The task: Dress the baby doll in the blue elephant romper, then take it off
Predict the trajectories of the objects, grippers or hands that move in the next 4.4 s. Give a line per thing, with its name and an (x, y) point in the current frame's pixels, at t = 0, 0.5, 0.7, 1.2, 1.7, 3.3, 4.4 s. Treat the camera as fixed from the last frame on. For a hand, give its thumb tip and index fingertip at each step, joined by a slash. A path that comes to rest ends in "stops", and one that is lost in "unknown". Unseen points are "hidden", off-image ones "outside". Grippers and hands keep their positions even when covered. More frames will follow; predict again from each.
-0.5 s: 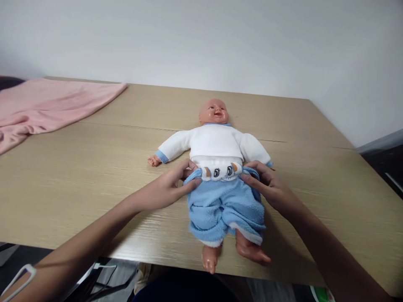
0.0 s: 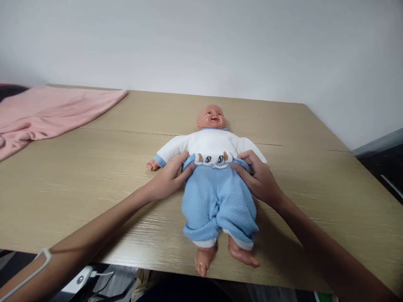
blue elephant romper: (218, 193) (216, 186) (216, 185) (217, 185) (214, 185) (216, 179) (216, 183)
left hand: (196, 165)/(192, 168) (194, 161)/(188, 165) (189, 160)/(186, 164) (195, 157)/(198, 158) (194, 146)/(191, 150) (188, 156)/(192, 155) (189, 166)/(190, 163)
right hand: (231, 163)/(236, 163) (234, 161)/(239, 168) (237, 163)/(237, 167) (241, 156)/(234, 156) (230, 161)/(235, 162) unknown

